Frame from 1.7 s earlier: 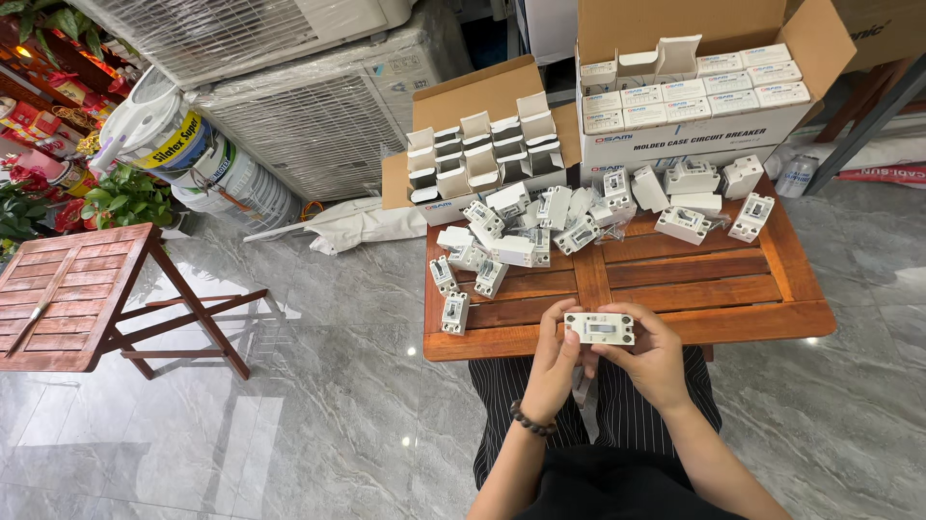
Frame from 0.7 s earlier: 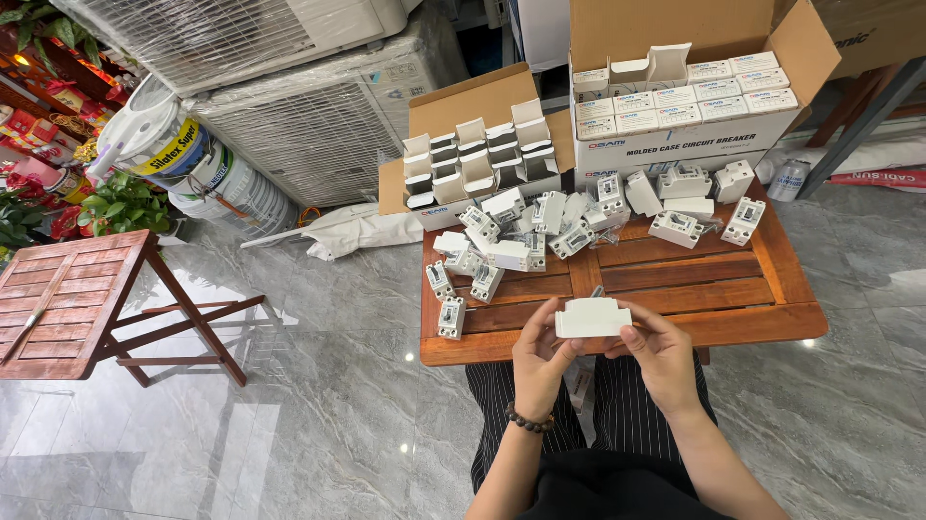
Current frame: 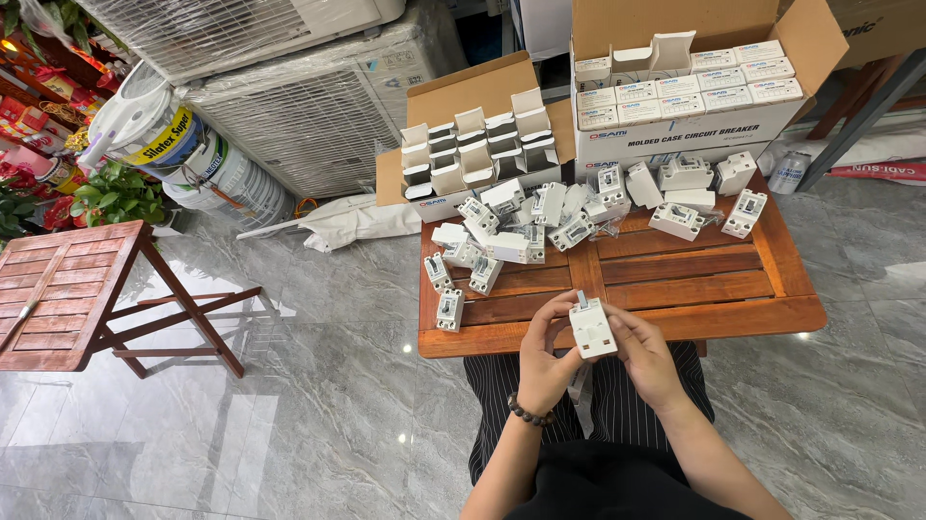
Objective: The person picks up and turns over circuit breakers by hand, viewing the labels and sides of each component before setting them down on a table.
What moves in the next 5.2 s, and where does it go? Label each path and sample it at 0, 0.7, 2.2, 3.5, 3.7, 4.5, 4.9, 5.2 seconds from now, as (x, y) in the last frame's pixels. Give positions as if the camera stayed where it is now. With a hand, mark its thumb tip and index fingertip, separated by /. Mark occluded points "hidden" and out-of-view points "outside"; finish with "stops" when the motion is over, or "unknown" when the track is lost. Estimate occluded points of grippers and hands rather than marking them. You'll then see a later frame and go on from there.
left hand: (598, 339)/(574, 306) (594, 339)/(570, 307) (605, 348)/(588, 306) (602, 346)/(573, 304) (584, 331)/(575, 302) (597, 338)/(571, 291) (578, 328)/(577, 310) (557, 323)/(576, 308)
right hand: (614, 321)/(594, 301) (611, 333)/(616, 306) (649, 315)/(604, 302) (627, 312)/(595, 333) (612, 323)/(593, 363) (588, 350)/(606, 325) (587, 357)/(602, 327) (584, 357)/(600, 323)

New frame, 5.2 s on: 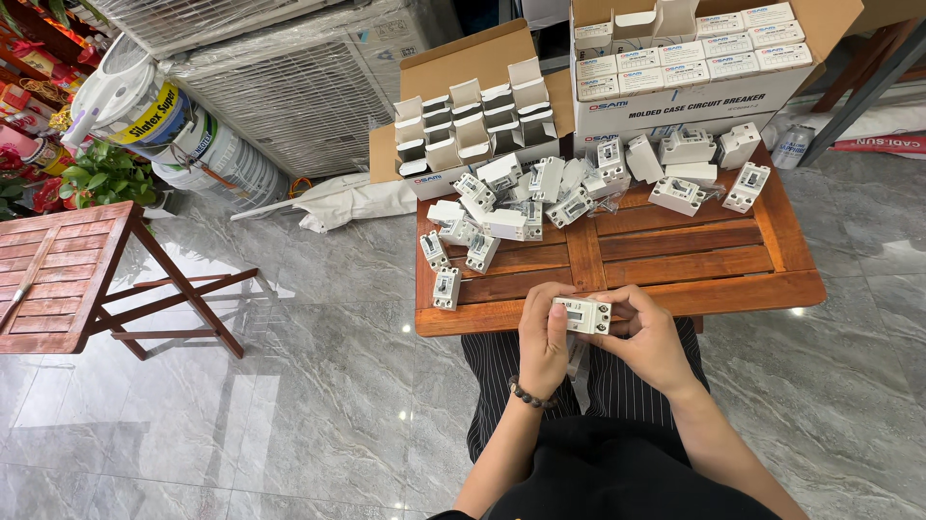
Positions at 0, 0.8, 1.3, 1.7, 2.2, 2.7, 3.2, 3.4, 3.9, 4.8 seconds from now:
white circuit breaker: (582, 315) (582, 293) (567, 298) (560, 286) (559, 269) (558, 268) (559, 277) (545, 277) (610, 272) (582, 255)
small white product box: (676, 19) (676, 19) (676, 19) (676, 19) (670, 14) outside (616, 234) (601, 260) (609, 259) (591, 265)
left hand: (554, 303)/(574, 288) (558, 295)/(570, 274) (568, 311)/(556, 288) (564, 298)/(553, 276) (564, 285)/(553, 263) (563, 283)/(552, 262) (560, 290)/(545, 265) (542, 285)/(538, 265) (607, 286)/(603, 257) (586, 272)/(578, 246)
right hand: (581, 337)/(598, 303) (598, 312)/(599, 275) (582, 316)/(586, 280) (604, 201)/(599, 193) (663, 31)/(667, 26) outside (614, 246)/(628, 233) (598, 271)/(609, 255) (591, 280)/(614, 267) (592, 278)/(609, 258)

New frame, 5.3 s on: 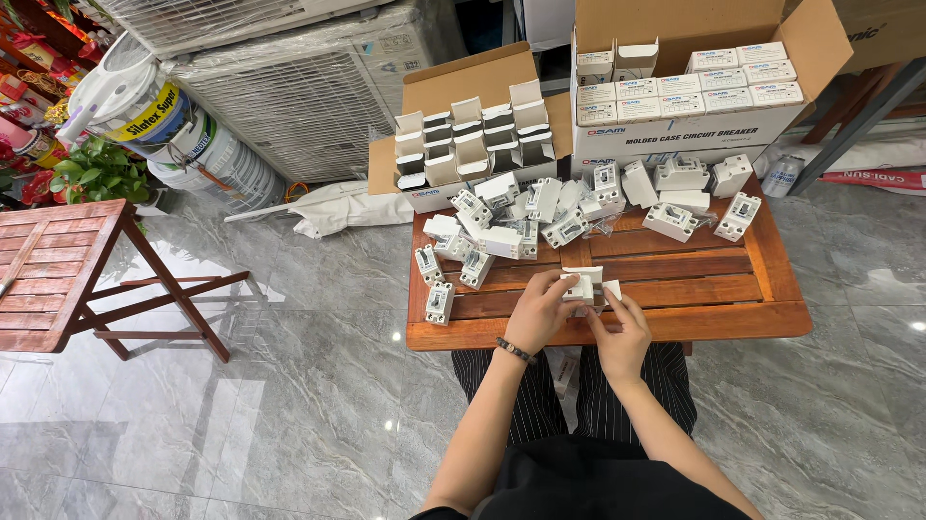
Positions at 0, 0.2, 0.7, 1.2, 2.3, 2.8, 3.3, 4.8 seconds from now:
white circuit breaker: (580, 289) (580, 290) (579, 294) (571, 289) (553, 257) stops
small white product box: (589, 295) (588, 295) (584, 294) (579, 289) (560, 259) stops
small clear bag of screws: hidden hidden hidden hidden hidden hidden (514, 265) (562, 295)
left hand: (578, 301)/(575, 278) (579, 303)/(576, 281) (575, 304)/(577, 291) (558, 305)/(573, 288) (548, 274)/(556, 259) (470, 263)/(468, 257) (512, 288)/(511, 270) (574, 306)/(562, 291)
right hand: (586, 308)/(606, 287) (589, 309)/(607, 288) (587, 307)/(601, 291) (579, 300)/(590, 287) (563, 265)/(573, 254) (581, 318)/(586, 298) (558, 304)/(549, 300) (579, 307)/(583, 294)

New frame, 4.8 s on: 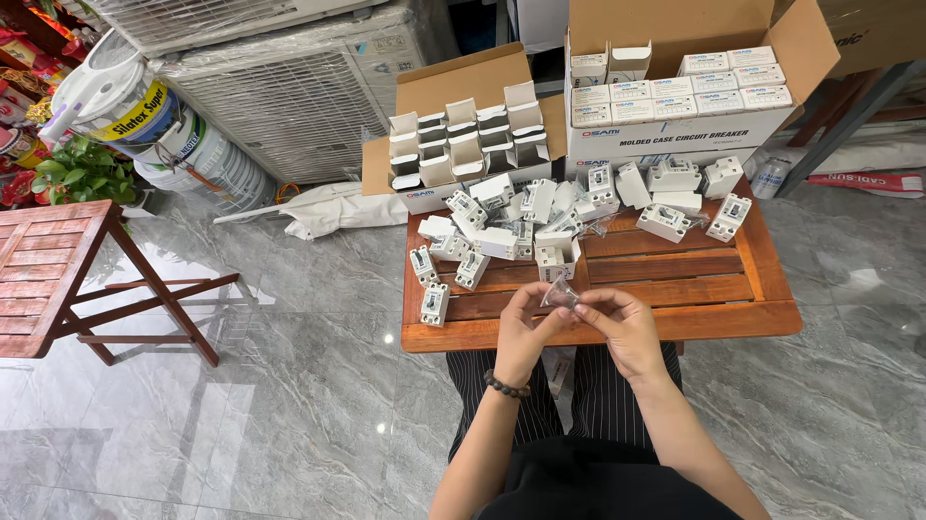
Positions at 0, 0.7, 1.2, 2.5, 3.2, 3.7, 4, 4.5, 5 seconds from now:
small clear bag of screws: (560, 295) (585, 309) (562, 283) (561, 250) hidden hidden hidden hidden hidden
left hand: (572, 306)/(560, 292) (592, 329)/(591, 325) (559, 292)/(550, 276) (565, 275)/(564, 265) (540, 252)/(534, 236) (546, 269)/(550, 250) (541, 260)/(547, 247) (544, 274)/(549, 257) (545, 296)/(538, 258)
right hand: (576, 307)/(580, 294) (585, 301)/(591, 276) (584, 296)/(583, 281) (571, 252)/(575, 244) (569, 251)/(576, 214) (574, 255)/(559, 243) (563, 255)/(558, 243) (563, 270)/(557, 254) (551, 278)/(551, 244)

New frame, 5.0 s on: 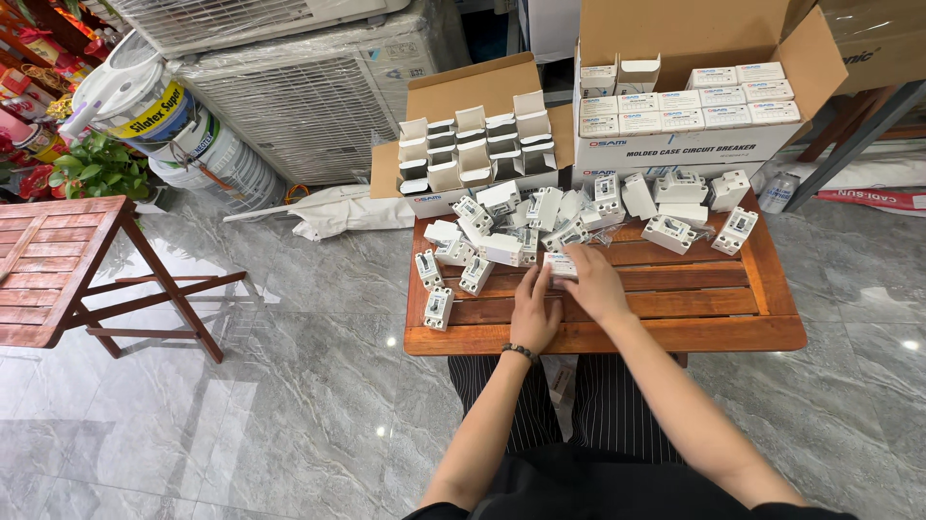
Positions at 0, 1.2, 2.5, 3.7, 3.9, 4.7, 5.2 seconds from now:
small white product box: (561, 267) (669, 58) (671, 88) stops
small white product box: (638, 74) (638, 74) (651, 1) (597, 294) stops
white circuit breaker: (475, 274) (475, 274) (475, 274) (475, 274) (475, 274) (478, 297) (516, 305)
left hand: (554, 301)/(549, 263) (554, 297)/(544, 262) (555, 300)/(552, 274) (575, 333)/(576, 294) (542, 310)/(538, 283) (487, 318)/(453, 292) (507, 331)/(467, 297)
right hand: (561, 284)/(562, 249) (672, 70)/(675, 32) outside (582, 323)/(582, 294) (578, 328)/(582, 296) (562, 352)/(561, 331) (549, 345)/(557, 310)

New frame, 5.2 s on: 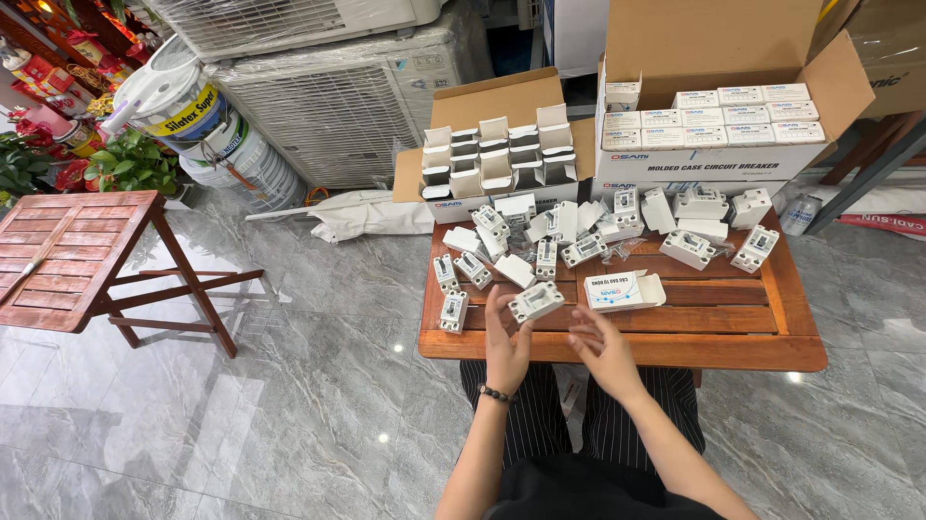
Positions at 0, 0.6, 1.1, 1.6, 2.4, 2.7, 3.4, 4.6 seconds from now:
white circuit breaker: (535, 302) (588, 325) (589, 334) (594, 334) (598, 327) (591, 326) (599, 328) (599, 327)
left hand: (529, 322)/(492, 288) (586, 345)/(559, 292) (584, 325)/(581, 306) (552, 320)/(579, 309) (580, 338)/(569, 296) (564, 332)/(561, 295) (565, 332)/(550, 294) (591, 350)/(542, 298)
right hand: (569, 339)/(577, 306) (599, 340)/(612, 302) (592, 349)/(607, 316) (601, 348)/(614, 312) (609, 342)/(625, 299) (608, 352)/(618, 308) (611, 343)/(628, 314) (616, 346)/(623, 303)

